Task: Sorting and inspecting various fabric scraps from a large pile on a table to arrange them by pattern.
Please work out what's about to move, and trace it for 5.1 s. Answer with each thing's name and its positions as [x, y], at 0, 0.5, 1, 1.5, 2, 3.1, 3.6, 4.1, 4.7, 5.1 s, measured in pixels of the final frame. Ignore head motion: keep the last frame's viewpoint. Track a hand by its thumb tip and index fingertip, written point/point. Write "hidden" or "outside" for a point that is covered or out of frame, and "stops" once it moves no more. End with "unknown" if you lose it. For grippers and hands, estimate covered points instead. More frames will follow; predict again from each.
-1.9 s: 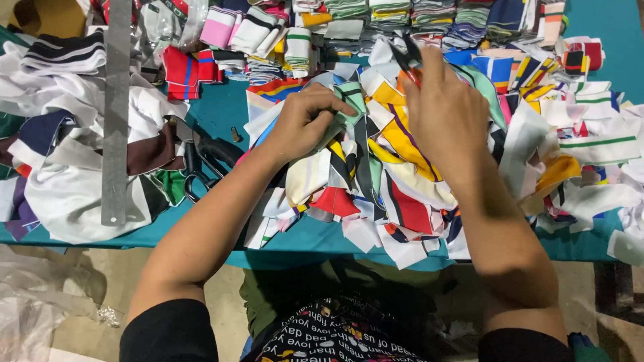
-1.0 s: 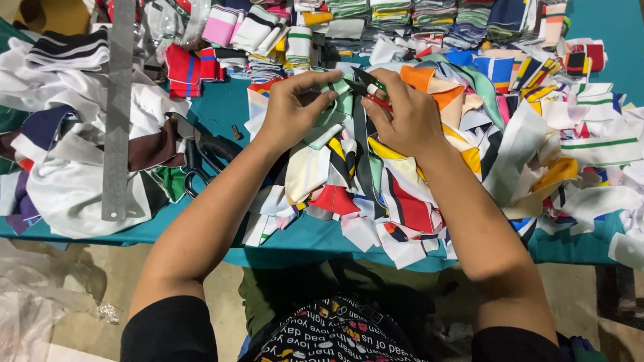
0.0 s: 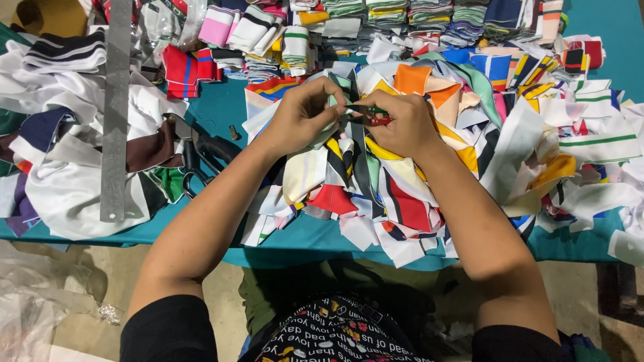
red and green thread snips: [371, 115] [372, 109] [373, 105] [371, 92] [359, 93] [352, 105] [350, 106] [349, 108] [353, 106] [358, 109]
left hand: [350, 109]/[357, 104] [347, 109]/[353, 104] [350, 116]/[355, 99] [339, 96]/[344, 79] [329, 99]/[341, 72] [333, 117]/[348, 79] [331, 120]/[348, 84] [333, 124]/[351, 86] [325, 117]/[347, 70] [327, 122]/[349, 78]
right hand: [360, 111]/[360, 104] [369, 104]/[363, 97] [372, 103]/[367, 96] [362, 100]/[371, 78] [365, 104]/[364, 80] [355, 115]/[349, 95] [354, 115]/[347, 94] [356, 117]/[349, 95] [354, 118]/[359, 98] [355, 119]/[366, 104]

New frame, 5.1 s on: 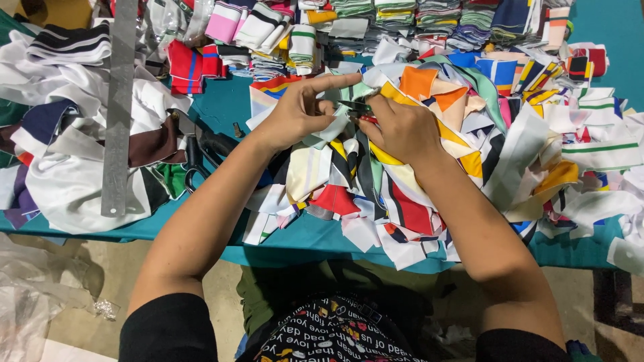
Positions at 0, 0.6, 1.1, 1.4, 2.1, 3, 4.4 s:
red and green thread snips: [361, 110] [360, 114] [360, 115] [360, 115] [365, 107] [386, 78] [283, 106]
mint green fabric strip with black stripe: [336, 115] [340, 118] [339, 117] [340, 117] [336, 114] [331, 118] [271, 149]
left hand: [331, 121]/[354, 78] [335, 125]/[358, 80] [335, 124]/[357, 77] [334, 124]/[358, 79] [339, 117]/[357, 71] [355, 108]/[356, 106] [238, 182]/[246, 178]
right hand: [359, 119]/[369, 104] [358, 121]/[371, 115] [358, 120]/[371, 117] [356, 122]/[372, 119] [357, 114]/[381, 109] [387, 85]/[393, 74] [286, 125]/[280, 101]

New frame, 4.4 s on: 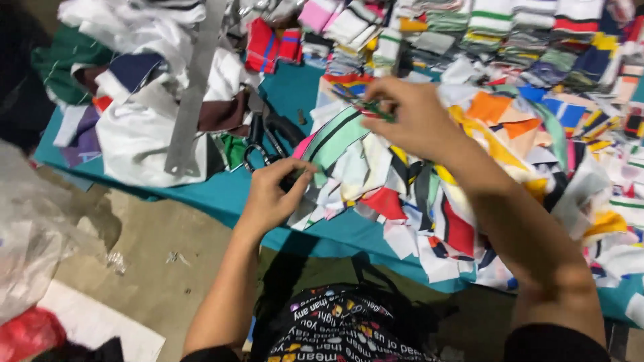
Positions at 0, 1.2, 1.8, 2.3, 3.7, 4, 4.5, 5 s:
red and green thread snips: [366, 106] [298, 105] stops
mint green fabric strip with black stripe: [335, 143] [370, 131] stops
left hand: [308, 169]/[318, 167] [437, 181]/[439, 220] [475, 312]/[446, 263] [467, 283]/[454, 230] [458, 244]/[479, 223] [458, 217]/[469, 204] [463, 232]/[464, 208] [486, 272]/[478, 248]
right hand: [364, 124]/[366, 101] [535, 205]/[493, 238] [500, 222]/[439, 158] [398, 213]/[441, 145] [462, 190]/[508, 142] [539, 146]/[521, 195] [496, 121]/[495, 167] outside

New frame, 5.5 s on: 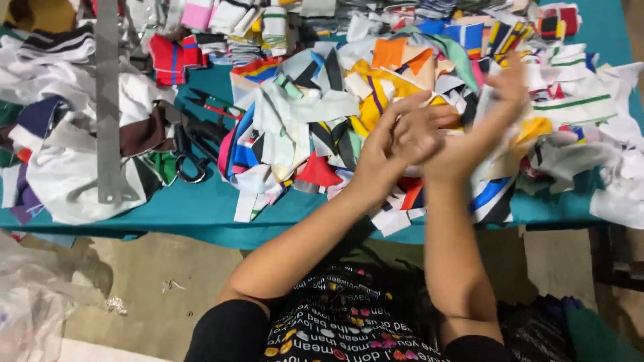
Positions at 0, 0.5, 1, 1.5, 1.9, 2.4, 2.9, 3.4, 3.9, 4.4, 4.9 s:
mint green fabric strip with black stripe: [289, 111] [289, 111] [289, 111] [289, 111] [289, 111] [289, 111] [289, 111] [289, 111] [289, 111] [304, 101] [299, 92]
black fabric strip with yellow stripe: hidden hidden hidden hidden hidden hidden hidden hidden hidden [330, 127] [369, 108]
left hand: [431, 146]/[429, 97] [407, 73]/[397, 111] [452, 113]/[436, 106] [425, 124]/[400, 126] [374, 109]/[378, 101] [377, 135]/[381, 121] [490, 127]/[484, 118] [514, 132]/[507, 125] [489, 157]/[501, 132] [310, 125]/[306, 111] [285, 86]/[288, 91]
right hand: [468, 98]/[484, 77] [401, 98]/[402, 82] [390, 116]/[390, 110] [383, 129]/[380, 125] [432, 101]/[411, 102] [458, 111]/[442, 86] [523, 139]/[534, 84] [602, 132]/outside [546, 157]/[570, 141] [379, 135]/[381, 92] [401, 62]/[385, 52]

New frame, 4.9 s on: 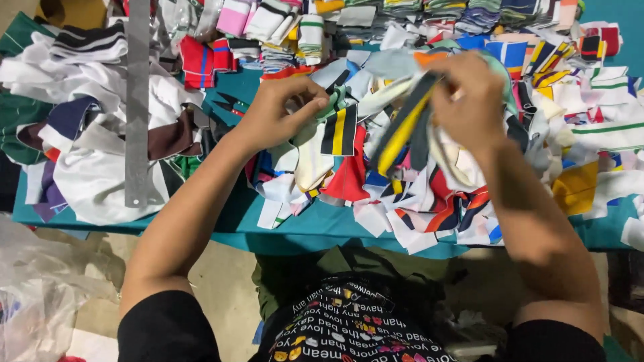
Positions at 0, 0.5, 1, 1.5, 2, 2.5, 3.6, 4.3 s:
mint green fabric strip with black stripe: [331, 103] [319, 105] [323, 100] [359, 91] [359, 100] [369, 73] [396, 89] [370, 120]
black fabric strip with yellow stripe: [406, 124] [405, 143] [408, 140] [385, 163] [381, 178] stops
left hand: [324, 100]/[325, 104] [310, 89]/[295, 97] [330, 112]/[322, 108] [384, 62]/[375, 84] [377, 72]/[372, 74] [354, 87]/[351, 98] [389, 81]/[418, 52] [352, 62]/[353, 50]
right hand: [441, 77]/[426, 67] [446, 78]/[427, 79] [441, 79]/[427, 79] [401, 116]/[394, 113] [367, 108]/[363, 95] [440, 60]/[440, 37] [402, 116]/[410, 93] [401, 181]/[387, 173]

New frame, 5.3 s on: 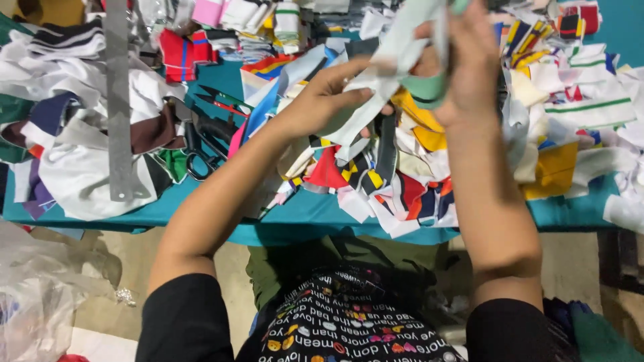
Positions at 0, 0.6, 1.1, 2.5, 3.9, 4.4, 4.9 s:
mint green fabric strip with black stripe: [419, 68] [328, 97] [321, 93] [341, 81] stops
left hand: [373, 94]/[393, 69] [316, 52]/[307, 101] [302, 53]/[326, 36] [320, 59]/[308, 60] [340, 63]/[335, 58] [329, 56]/[331, 43] [337, 62]/[336, 51]
right hand: [447, 13]/[452, 14] [313, 79]/[324, 35] [319, 71]/[322, 46] [338, 59]/[332, 62] [336, 62]/[344, 42] [341, 51]/[338, 45] [343, 46]/[343, 41]

